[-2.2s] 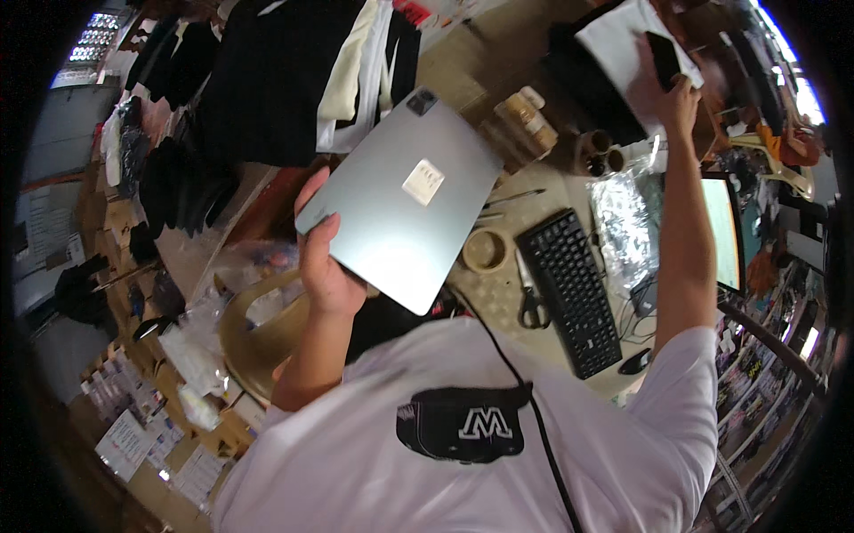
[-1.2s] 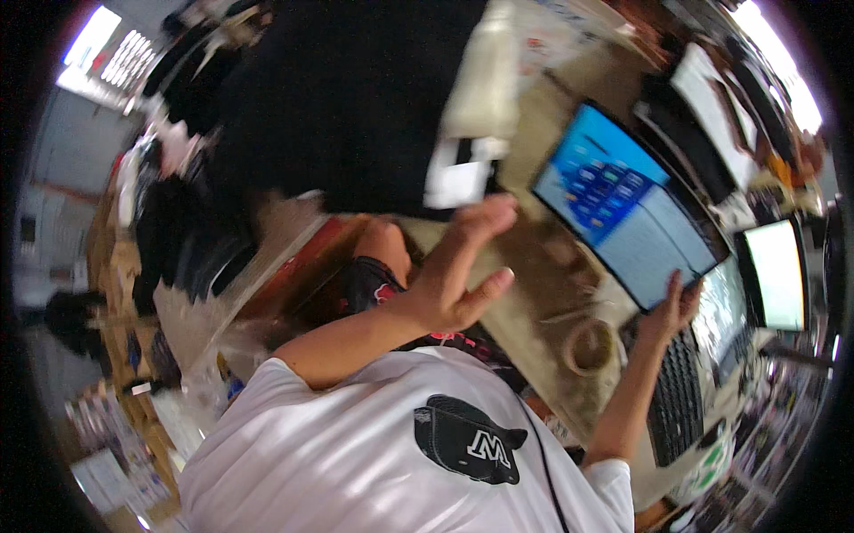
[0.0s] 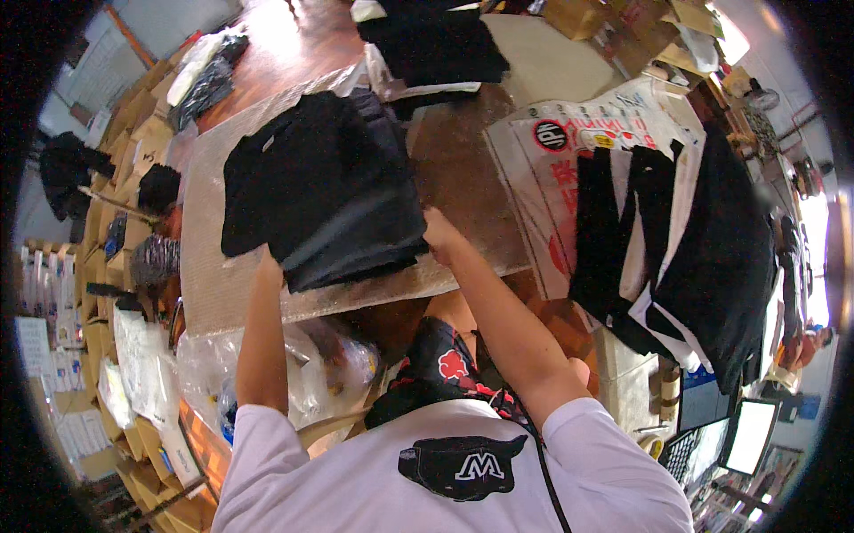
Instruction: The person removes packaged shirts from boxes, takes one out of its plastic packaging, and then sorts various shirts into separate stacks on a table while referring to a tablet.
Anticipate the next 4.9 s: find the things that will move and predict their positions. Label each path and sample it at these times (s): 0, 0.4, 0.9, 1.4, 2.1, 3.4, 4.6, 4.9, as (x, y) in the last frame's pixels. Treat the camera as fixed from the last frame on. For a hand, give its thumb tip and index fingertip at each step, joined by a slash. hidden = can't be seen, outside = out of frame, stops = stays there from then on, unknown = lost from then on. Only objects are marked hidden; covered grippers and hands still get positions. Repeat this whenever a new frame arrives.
stack of dark folded shirts: (324, 187) (420, 205) (468, 235) stops
black folded shirt: (721, 253) (721, 253) (721, 253) (737, 221) (415, 139) (460, 127) hidden hidden
cream folded shirt: (738, 297) (738, 297) (738, 297) (738, 297) (738, 297) (768, 204) (497, 131) (499, 128)
white folded shirt: hidden hidden hidden hidden (679, 311) (679, 311) (722, 248) (759, 243)
left hand: (281, 226)/(296, 226) (341, 231)/(358, 225) (349, 204)/(356, 194) (706, 237)/(694, 201) (341, 125)/(348, 88) (515, 204)/(504, 141) (420, 116)/(412, 73) (437, 114)/(438, 82)
right hand: (405, 214)/(404, 214) (512, 246)/(508, 233) (520, 352)/(515, 323) (737, 330)/(762, 289) (710, 301)/(738, 249) (797, 231)/(796, 216) (695, 326)/(719, 262) (797, 277)/(783, 252)

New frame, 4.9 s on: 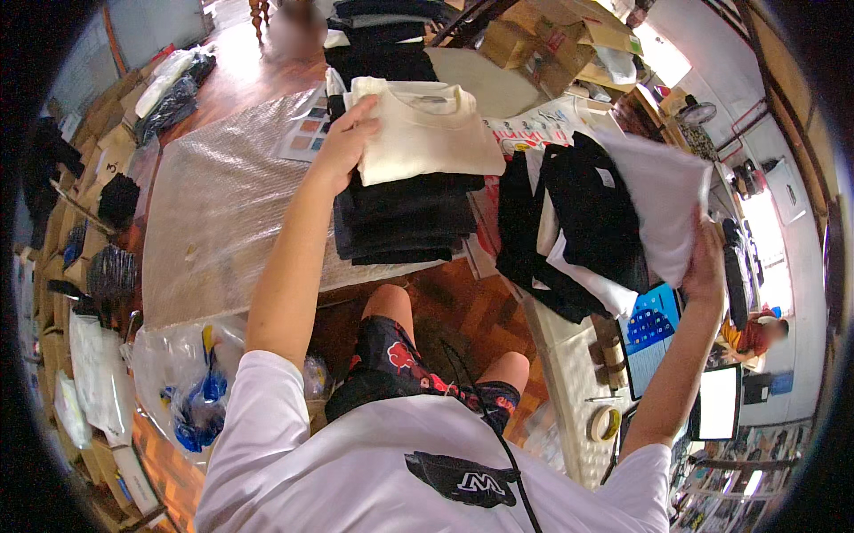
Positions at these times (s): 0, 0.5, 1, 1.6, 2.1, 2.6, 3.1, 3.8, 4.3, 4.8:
cream folded shirt: (424, 131) (491, 147) stops
white folded shirt: (660, 200) (413, 125) (418, 125) (412, 171) stops
black folded shirt: (594, 207) (594, 207) (594, 203) (536, 25) (473, 108) stops
white folded shirt: (594, 282) (594, 282) (594, 282) (594, 282) (594, 282) (622, 239) (397, 106) (420, 111) stops
stack of mixed folded shirts: (534, 233) (534, 233) (534, 233) (534, 233) (534, 233) (534, 233) (534, 233) (585, 223) (608, 184) (611, 180)
white folded shirt: hidden hidden hidden hidden hidden hidden (601, 223) (614, 220) (637, 164) (539, 220)
left hand: (378, 123)/(380, 101) (361, 101)/(375, 109) (360, 99)/(356, 101) (359, 88)/(369, 96) (308, 70)/(309, 80) (628, 198)/(617, 177) (351, 93)/(353, 65) (538, 270)/(545, 234) (566, 210)/(559, 183) (509, 197)/(505, 186)
right hand: (701, 212)/(686, 202) (424, 192)/(405, 156) (579, 276)/(587, 222) (492, 60)/(498, 57) (565, 248)/(588, 193) (609, 275)/(622, 233) (554, 280)/(585, 227) (576, 272)/(595, 223) (622, 184)/(629, 170) (516, 266)/(523, 233)

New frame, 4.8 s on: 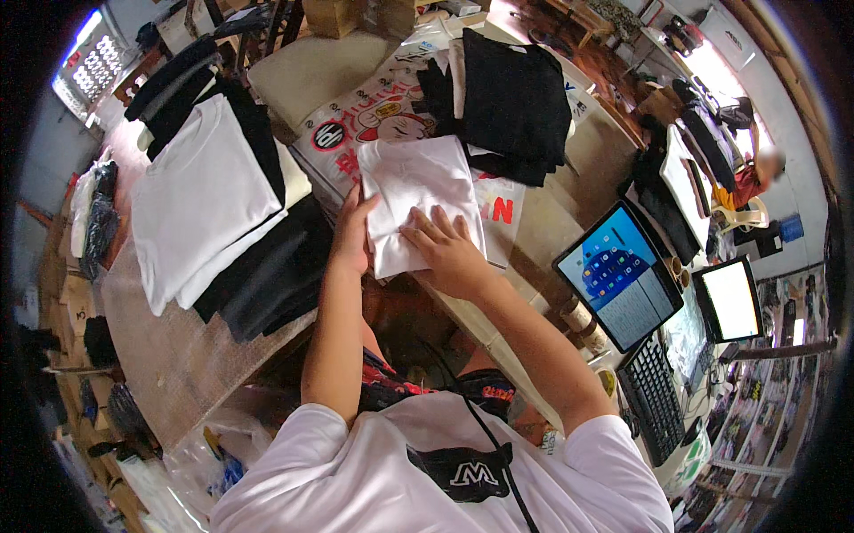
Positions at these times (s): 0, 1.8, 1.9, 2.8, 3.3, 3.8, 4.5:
cream folded shirt: hidden (416, 212) (412, 215) (347, 193) hidden hidden hidden
black folded shirt: hidden (489, 103) (489, 103) (423, 216) stops
black folded shirt: hidden hidden hidden (502, 109) (497, 91) (505, 80) (405, 203)
left hand: (376, 193)/(375, 176) (350, 202)/(360, 182) (337, 201)/(366, 183) (341, 199)/(383, 188) (386, 232)/(357, 198) (382, 187)/(370, 172) (359, 170)/(352, 174)
right hand: (419, 265)/(408, 226) (447, 247)/(416, 216) (436, 257)/(409, 227) (434, 294)/(409, 265) (497, 150)/(491, 107) (527, 98)/(524, 99) (479, 173)/(468, 164)

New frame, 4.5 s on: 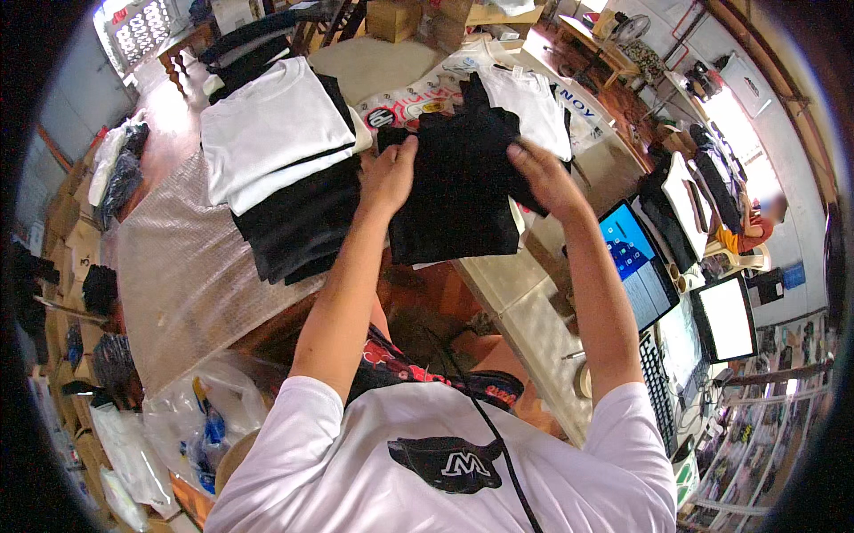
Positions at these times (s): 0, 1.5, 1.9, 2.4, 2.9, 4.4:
black folded shirt: (460, 160) (448, 258) (448, 258) (448, 258) (448, 258) hidden
white folded shirt: (527, 107) (478, 122) (446, 181) (445, 187) (445, 187) hidden
black folded shirt: hidden (522, 104) (522, 104) (522, 104) (492, 94) (442, 55)
left hand: (418, 143)/(406, 150) (392, 133)/(409, 133) (410, 133)/(412, 136) (392, 204)/(399, 204) (405, 202)/(419, 202) (410, 78)/(389, 59)
right hand: (516, 156)/(506, 152) (490, 159)/(490, 154) (460, 236)/(450, 220) (509, 155)/(508, 123) (525, 140)/(517, 126) (493, 41)/(474, 51)

